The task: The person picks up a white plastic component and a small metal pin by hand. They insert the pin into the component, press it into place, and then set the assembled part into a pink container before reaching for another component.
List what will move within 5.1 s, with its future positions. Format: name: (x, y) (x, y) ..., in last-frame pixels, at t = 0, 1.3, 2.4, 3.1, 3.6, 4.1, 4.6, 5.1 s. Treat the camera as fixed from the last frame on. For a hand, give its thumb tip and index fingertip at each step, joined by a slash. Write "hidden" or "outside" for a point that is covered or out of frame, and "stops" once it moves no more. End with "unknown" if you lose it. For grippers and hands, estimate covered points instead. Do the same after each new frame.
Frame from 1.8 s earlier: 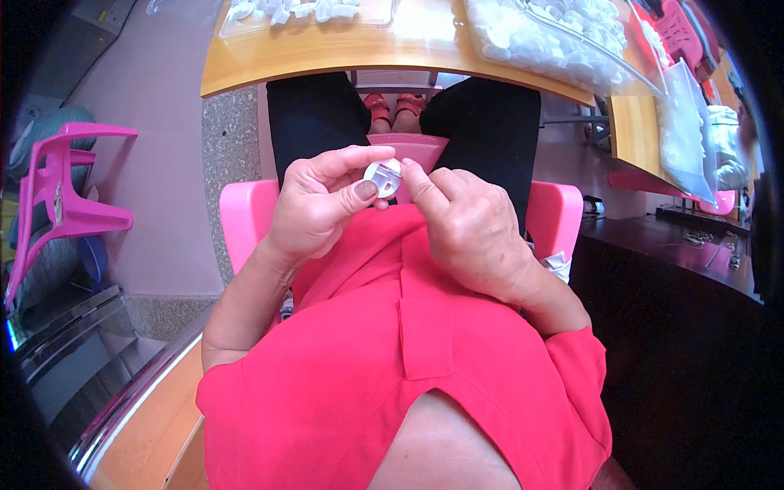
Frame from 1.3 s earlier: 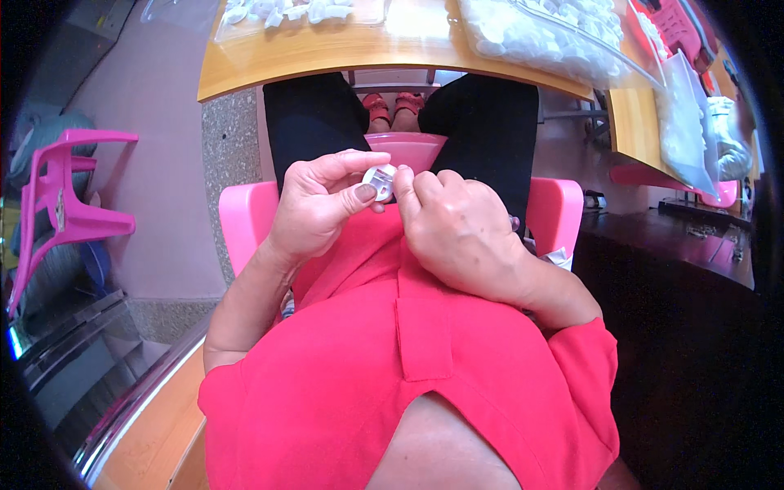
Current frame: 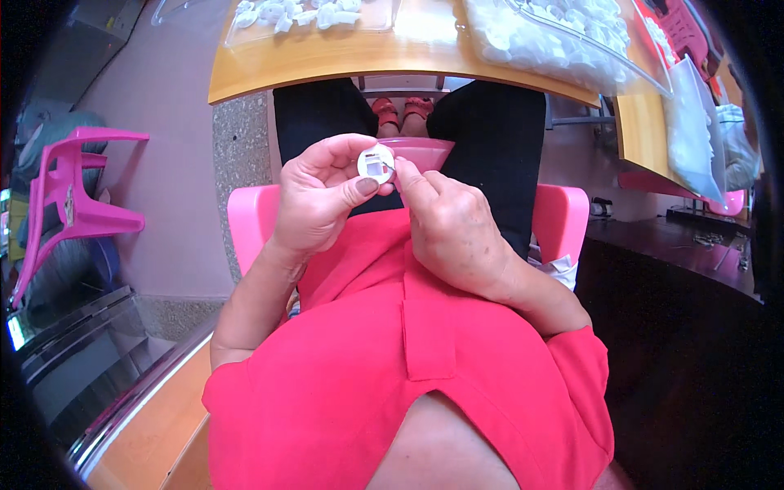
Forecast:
round white plastic component: (376, 164) (377, 164) (378, 172) (389, 177) (389, 191) (363, 123) hidden hidden
thin metal tool with translucent pink handle: (393, 169) (408, 166) (391, 178) (398, 184) (396, 196) (441, 150) (437, 167) (433, 166)
left hand: (372, 183)/(375, 142) (364, 170)/(378, 147) (359, 167)/(379, 149) (379, 173)/(395, 159) (384, 180)/(399, 174) (347, 119)/(358, 100) outside (539, 17)/(535, 14)
right hand: (415, 206)/(406, 168) (440, 203)/(427, 174) (415, 203)/(417, 182) (428, 211)/(423, 195) (422, 216)/(424, 205) (474, 181)/(461, 158) (458, 186)/(457, 181) (455, 193)/(448, 179)

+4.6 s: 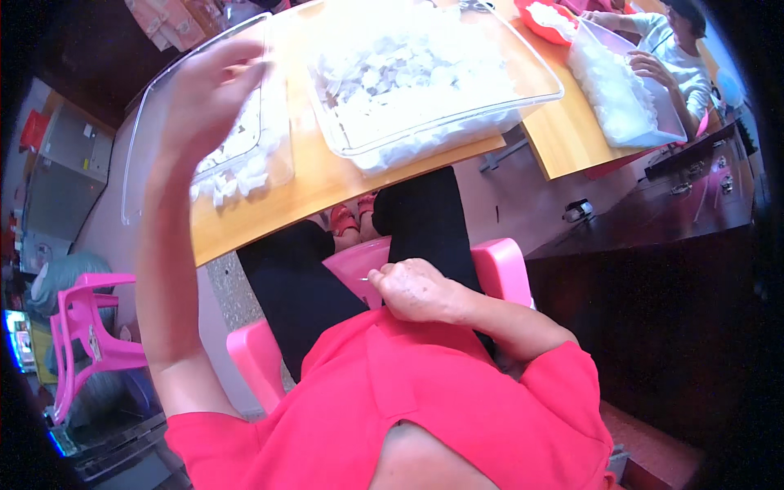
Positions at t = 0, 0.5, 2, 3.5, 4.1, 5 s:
round white plastic component: hidden hidden (307, 296) (298, 311) (302, 297) (306, 300)
thin metal tool with translucent pink handle: (366, 279) (368, 276) (336, 315) (315, 307) (316, 293) (317, 294)
left hand: (261, 69)/(263, 54) (401, 102)/(398, 99) (311, 313)/(302, 276) (281, 315)/(295, 289) (287, 302)/(296, 279) (294, 306)/(300, 282)
right hand: (387, 289)/(388, 283) (394, 291)/(386, 280) (320, 299)/(311, 294) (345, 321)/(314, 300) (343, 312)/(320, 290) (341, 314)/(322, 282)

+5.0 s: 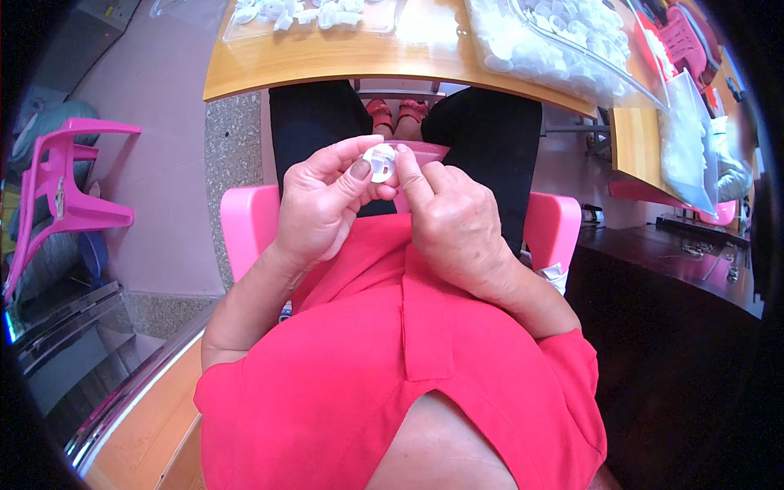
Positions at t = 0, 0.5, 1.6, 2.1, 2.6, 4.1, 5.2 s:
round white plastic component: (380, 163) (382, 160) (378, 159) (378, 157) (378, 162) (383, 185) (374, 151)
thin metal tool with translucent pink handle: (393, 163) (399, 163) (393, 162) (392, 161) (392, 161) (395, 183) (395, 157)
left hand: (362, 165)/(379, 139) (363, 159)/(382, 138) (357, 157)/(379, 136) (359, 156)/(377, 133) (359, 162)/(378, 138) (373, 182)/(388, 161) (364, 166)/(371, 128)
right hand: (414, 197)/(408, 150) (419, 197)/(414, 152) (412, 196)/(408, 149) (412, 192)/(407, 155) (416, 192)/(409, 168) (421, 204)/(419, 184) (413, 198)/(407, 164)

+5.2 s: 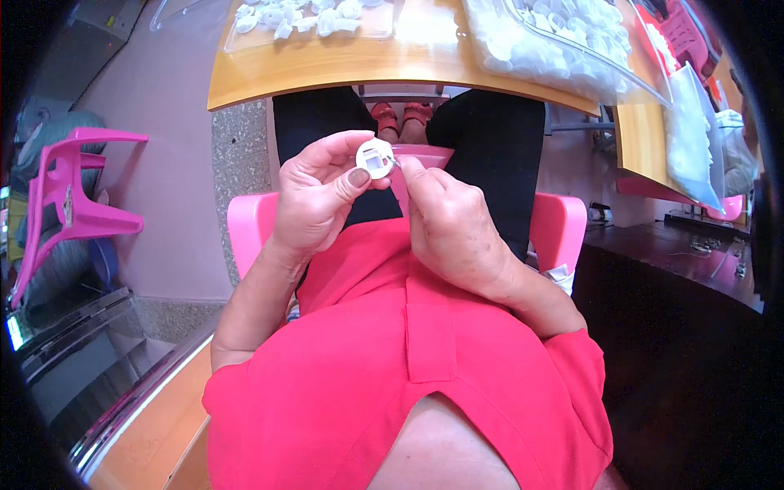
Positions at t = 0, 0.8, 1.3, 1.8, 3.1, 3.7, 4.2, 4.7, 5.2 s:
round white plastic component: (375, 158) (376, 164) (377, 167) (387, 172) (390, 192) (380, 180) (385, 182) (387, 186) (390, 201)
thin metal tool with translucent pink handle: (397, 163) (390, 170) (387, 176) (388, 184) (396, 195) (406, 180) (400, 183) (399, 193) (397, 204)
left hand: (366, 173)/(372, 135) (369, 175)/(374, 140) (371, 173)/(377, 145) (384, 178)/(391, 157) (381, 181)/(399, 172) (361, 165)/(386, 157) (369, 172)/(390, 158) (373, 168)/(397, 165) (382, 185)/(398, 181)
right hand: (416, 203)/(408, 170) (409, 199)/(408, 163) (408, 200)/(406, 164) (415, 203)/(417, 187) (423, 218)/(429, 206) (434, 210)/(428, 180) (426, 211)/(424, 197) (429, 216)/(423, 191) (425, 224)/(426, 211)

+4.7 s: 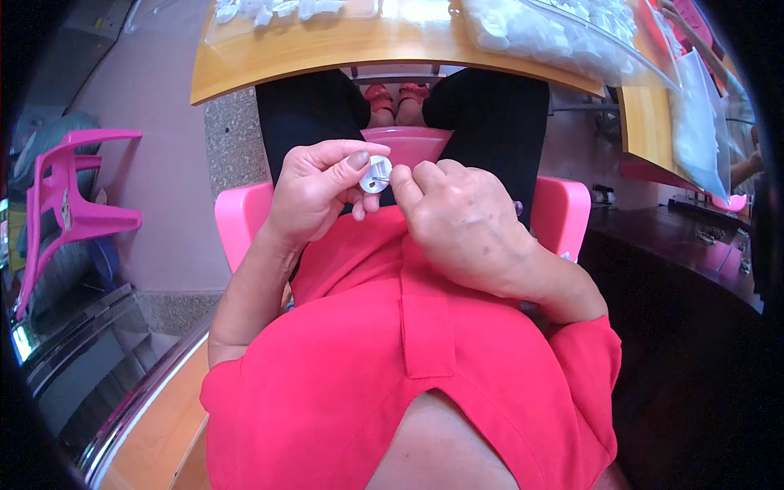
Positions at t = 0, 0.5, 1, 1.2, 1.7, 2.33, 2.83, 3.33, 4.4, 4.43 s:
round white plastic component: (375, 174) (379, 189) (384, 196) (363, 134) hidden hidden hidden hidden hidden hidden
thin metal tool with translucent pink handle: (387, 180) (386, 193) (392, 199) (401, 154) (409, 163) (409, 163) (407, 166) (415, 163) (380, 196) (377, 197)
left hand: (359, 155)/(385, 151) (370, 172)/(386, 167) (379, 177)/(393, 176) (342, 120)/(354, 106) outside (574, 17)/(570, 11) (566, 8)/(573, 7) outside (302, 188)/(334, 143) (306, 190)/(336, 146)
right hand: (420, 205)/(413, 177) (417, 214)/(417, 200) (429, 219)/(431, 208) (444, 192)/(436, 165) (433, 186)/(432, 179) (431, 185)/(428, 175) (429, 187)/(422, 176) (434, 184)/(428, 172) (418, 214)/(388, 183) (416, 217)/(386, 186)

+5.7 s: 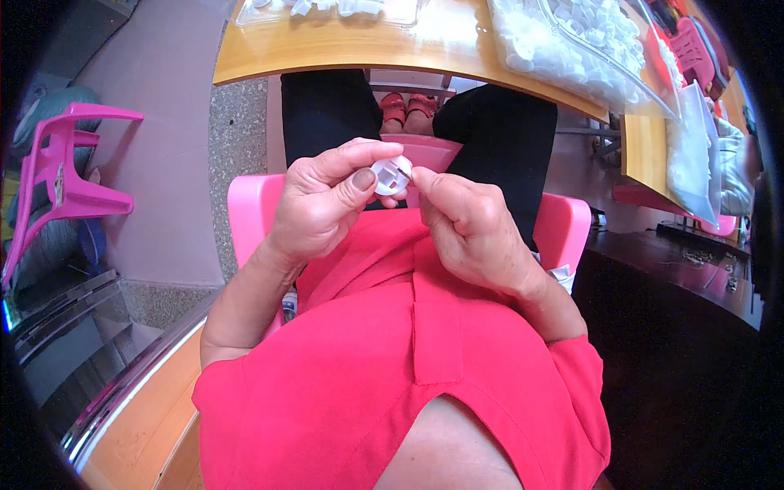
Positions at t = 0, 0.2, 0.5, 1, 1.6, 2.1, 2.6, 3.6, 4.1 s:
round white plastic component: (391, 175) (390, 168) (394, 170) (395, 175) (400, 178) (396, 191) (385, 164) (387, 169) (380, 156)
left hand: (374, 178)/(398, 151) (372, 170)/(393, 142) (374, 170)/(394, 142) (377, 175)/(397, 147) (384, 176)/(402, 151) (385, 190)/(403, 171) (373, 171)/(388, 132) (386, 183)/(392, 149) (371, 159)/(381, 129)
right hand: (430, 202)/(412, 174) (448, 200)/(429, 166) (447, 202)/(425, 160) (443, 202)/(426, 162) (443, 208)/(436, 166) (435, 212)/(446, 204) (437, 204)/(427, 170) (418, 197)/(423, 173) (428, 197)/(430, 172)

